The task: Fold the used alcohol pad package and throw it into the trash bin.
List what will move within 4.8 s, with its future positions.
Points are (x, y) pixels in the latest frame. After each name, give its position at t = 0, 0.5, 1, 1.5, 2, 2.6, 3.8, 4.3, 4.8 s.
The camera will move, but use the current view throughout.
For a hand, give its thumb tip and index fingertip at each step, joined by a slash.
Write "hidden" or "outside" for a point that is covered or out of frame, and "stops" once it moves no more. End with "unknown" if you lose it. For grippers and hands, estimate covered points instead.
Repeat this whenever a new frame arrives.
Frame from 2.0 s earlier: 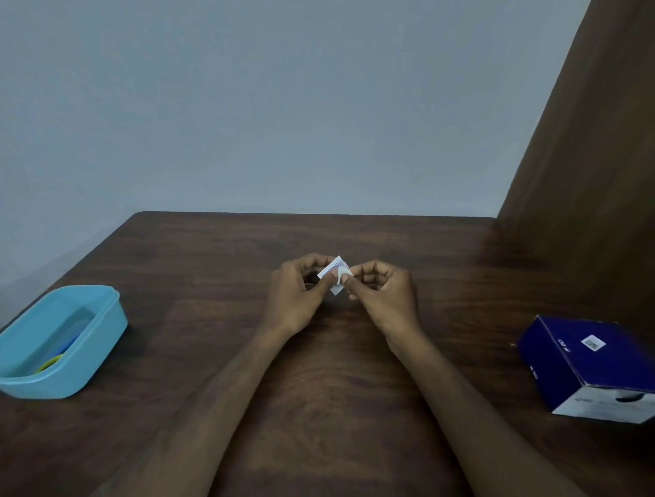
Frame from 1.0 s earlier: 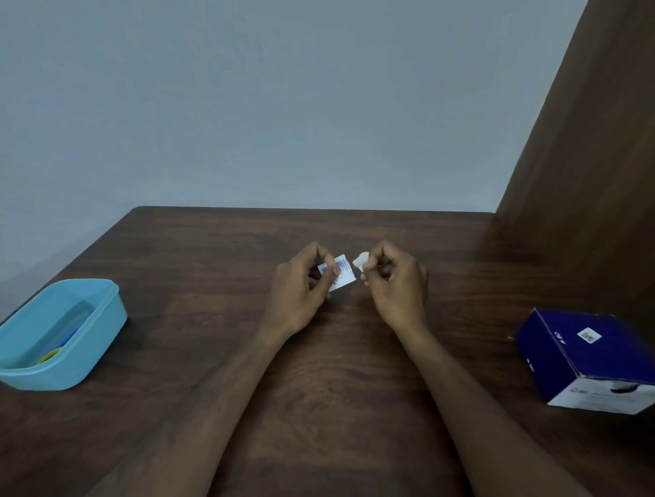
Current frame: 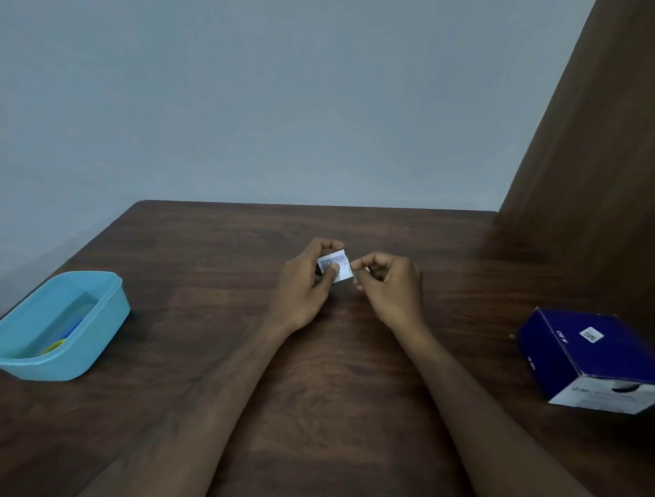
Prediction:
small white printed alcohol pad package: (336, 266) (340, 270) (344, 269) (345, 268) (345, 276) (345, 277) (339, 275) (339, 277) (342, 265)
small white used alcohol pad: (363, 271) (349, 271) (356, 267) (357, 270) (364, 271) (373, 272) (353, 269) (352, 269) hidden
left hand: (332, 264)/(340, 248) (341, 266)/(348, 247) (348, 278)/(351, 251) (352, 279)/(351, 250) (351, 288)/(355, 261) (351, 287)/(357, 262) (351, 280)/(349, 256) (349, 282)/(353, 260) (341, 265)/(340, 253)
right hand: (356, 269)/(351, 269) (349, 266)/(350, 272) (355, 263)/(352, 273) (357, 269)/(352, 273) (360, 275)/(360, 279) (357, 272)/(365, 270) (353, 274)/(361, 275) (345, 274)/(355, 258) (354, 261)/(358, 262)

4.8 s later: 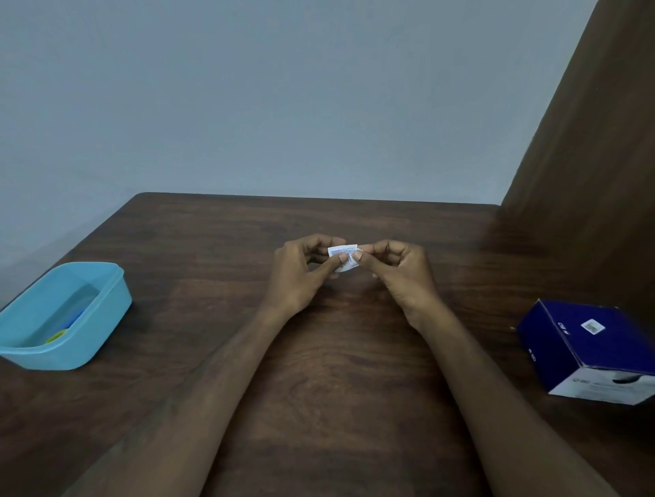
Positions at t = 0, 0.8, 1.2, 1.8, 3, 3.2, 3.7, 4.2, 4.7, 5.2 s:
small white printed alcohol pad package: (344, 257) (343, 257) (344, 256) (345, 259) (346, 277) (354, 285) (362, 280) (387, 289) (513, 391) outside
left hand: (343, 257)/(342, 245) (341, 254)/(342, 245) (343, 258)/(342, 245) (340, 256)/(339, 248) (332, 275)/(342, 274) (341, 267)/(343, 270) (354, 275)/(350, 271) (376, 292)/(382, 282) (500, 389)/(517, 375) outside
right hand: (356, 253)/(360, 254) (358, 256)/(360, 250) (355, 255)/(361, 252) (352, 262)/(353, 265) (354, 283)/(351, 275) (359, 277)/(354, 281) (358, 288)/(363, 282) (385, 286)/(384, 278) (511, 392)/(514, 379) outside

